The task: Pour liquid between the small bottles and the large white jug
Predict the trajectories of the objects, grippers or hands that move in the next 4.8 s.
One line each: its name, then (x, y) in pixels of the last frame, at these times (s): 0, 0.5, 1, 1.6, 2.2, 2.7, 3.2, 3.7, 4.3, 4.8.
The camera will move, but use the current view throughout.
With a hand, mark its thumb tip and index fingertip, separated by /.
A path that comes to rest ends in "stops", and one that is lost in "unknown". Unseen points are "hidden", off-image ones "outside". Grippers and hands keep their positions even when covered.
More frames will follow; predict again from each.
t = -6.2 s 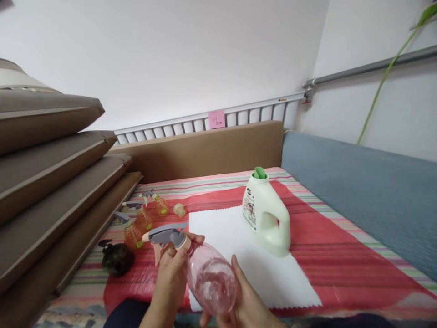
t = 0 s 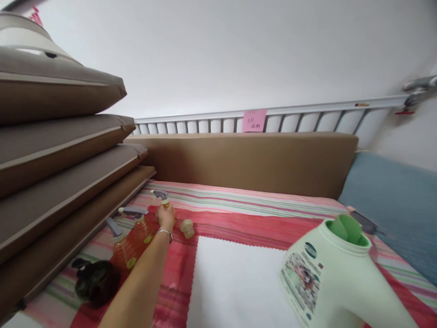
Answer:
yellow-green spray bottle body: hidden (185, 234) outside outside outside outside outside outside outside outside
gray and pale green spray head with tube: hidden (170, 205) (229, 307) outside outside outside (173, 317) (176, 324) (180, 320) (183, 314)
large white jug: (338, 282) (338, 282) (338, 282) (338, 282) (338, 282) (338, 282) (338, 282) (338, 282) (360, 321) outside

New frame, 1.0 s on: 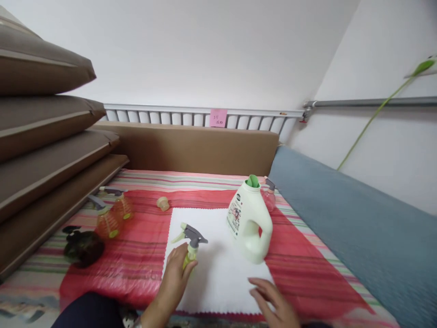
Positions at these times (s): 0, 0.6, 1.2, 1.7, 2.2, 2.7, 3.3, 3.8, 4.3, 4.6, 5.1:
yellow-green spray bottle body: (188, 262) (185, 264) (186, 286) (191, 294) (178, 245) (184, 256) (187, 256) stops
gray and pale green spray head with tube: (193, 235) (232, 244) (210, 247) (184, 243) (158, 240) (159, 250) (162, 249) (163, 246) (166, 241) stops
large white jug: (249, 220) (249, 220) (249, 220) (249, 220) (249, 220) (249, 220) (253, 223) (272, 275) (257, 269) (251, 266) (249, 265)
left hand: (195, 258)/(193, 245) (190, 261)/(192, 250) (189, 285)/(194, 267) (186, 283)/(192, 265) (183, 242)/(179, 231) (185, 250)/(183, 241) (191, 250)/(187, 243) (194, 251)/(190, 243) stops
right hand: (244, 282)/(239, 270) (222, 237)/(227, 243) (215, 241)/(214, 238) unknown

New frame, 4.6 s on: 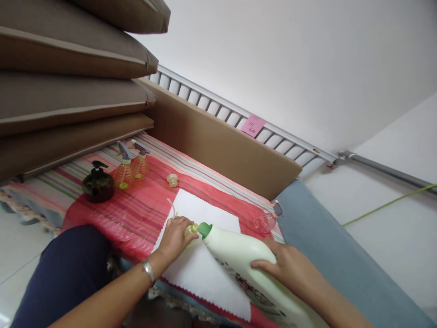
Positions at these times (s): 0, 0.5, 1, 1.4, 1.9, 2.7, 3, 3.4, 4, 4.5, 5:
right hand: (253, 259)/(260, 256) (253, 254)/(261, 251) (252, 251)/(259, 247) (252, 250)/(260, 247) (251, 249)/(260, 245) stops

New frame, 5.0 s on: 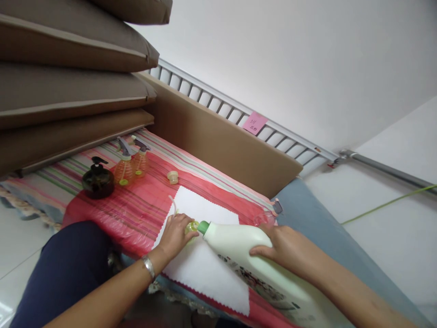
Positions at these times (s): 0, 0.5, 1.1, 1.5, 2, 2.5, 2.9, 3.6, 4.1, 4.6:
large white jug: (257, 263) (257, 263) (257, 263) (257, 262) (256, 261) (256, 261) (256, 261) (258, 250) (245, 205) (237, 197)
right hand: (252, 247)/(261, 241) (252, 247)/(261, 240) (251, 246)/(261, 241) (252, 246)/(261, 239) (251, 245)/(259, 238) (251, 245)/(259, 238) (251, 246)/(259, 238) (260, 234)/(262, 232) (244, 209)/(248, 218) (232, 205)/(235, 207)

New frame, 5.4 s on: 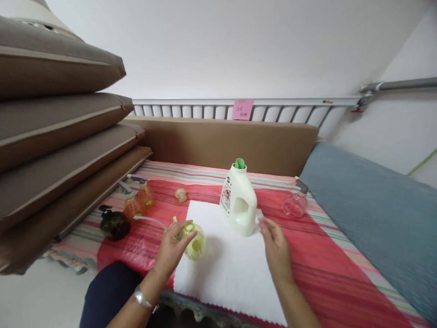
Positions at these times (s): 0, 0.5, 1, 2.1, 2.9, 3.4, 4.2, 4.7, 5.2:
yellow-green spray bottle body: (194, 242) (211, 281) (213, 317) (204, 258) (206, 256) (205, 256) (203, 255) stops
gray and pale green spray head with tube: (174, 226) (191, 241) (218, 252) (246, 251) (224, 230) (214, 237) (213, 234) (212, 235) (206, 235)
left hand: (194, 231)/(193, 223) (202, 263)/(208, 246) (216, 306)/(221, 276) (214, 260)/(210, 246) (216, 259)/(211, 243) (216, 259)/(211, 243) (214, 257)/(209, 241) (214, 257)/(209, 241) (208, 252)/(206, 240)
right hand: (259, 225)/(259, 219) (213, 256)/(205, 262) (219, 246)/(212, 246) (241, 243)/(251, 251) (217, 225)/(225, 228) (209, 232)/(215, 233) (209, 231)/(216, 234) (207, 231)/(214, 234) (201, 234)/(207, 238)

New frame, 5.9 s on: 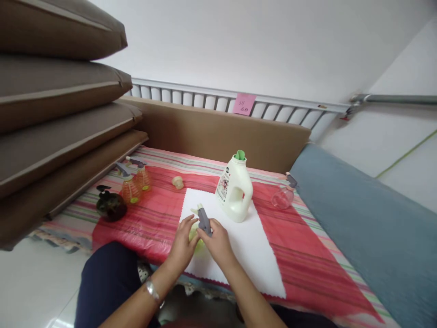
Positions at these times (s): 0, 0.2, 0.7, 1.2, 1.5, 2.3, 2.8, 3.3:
left hand: (199, 231)/(200, 219) (197, 225)/(198, 208) (202, 220)/(208, 213) (205, 220)/(213, 216) (204, 220)/(212, 216) (201, 221)/(208, 218) stops
right hand: (202, 228)/(201, 226) (199, 227)/(198, 225) (200, 226)/(198, 223) (195, 228)/(197, 218) stops

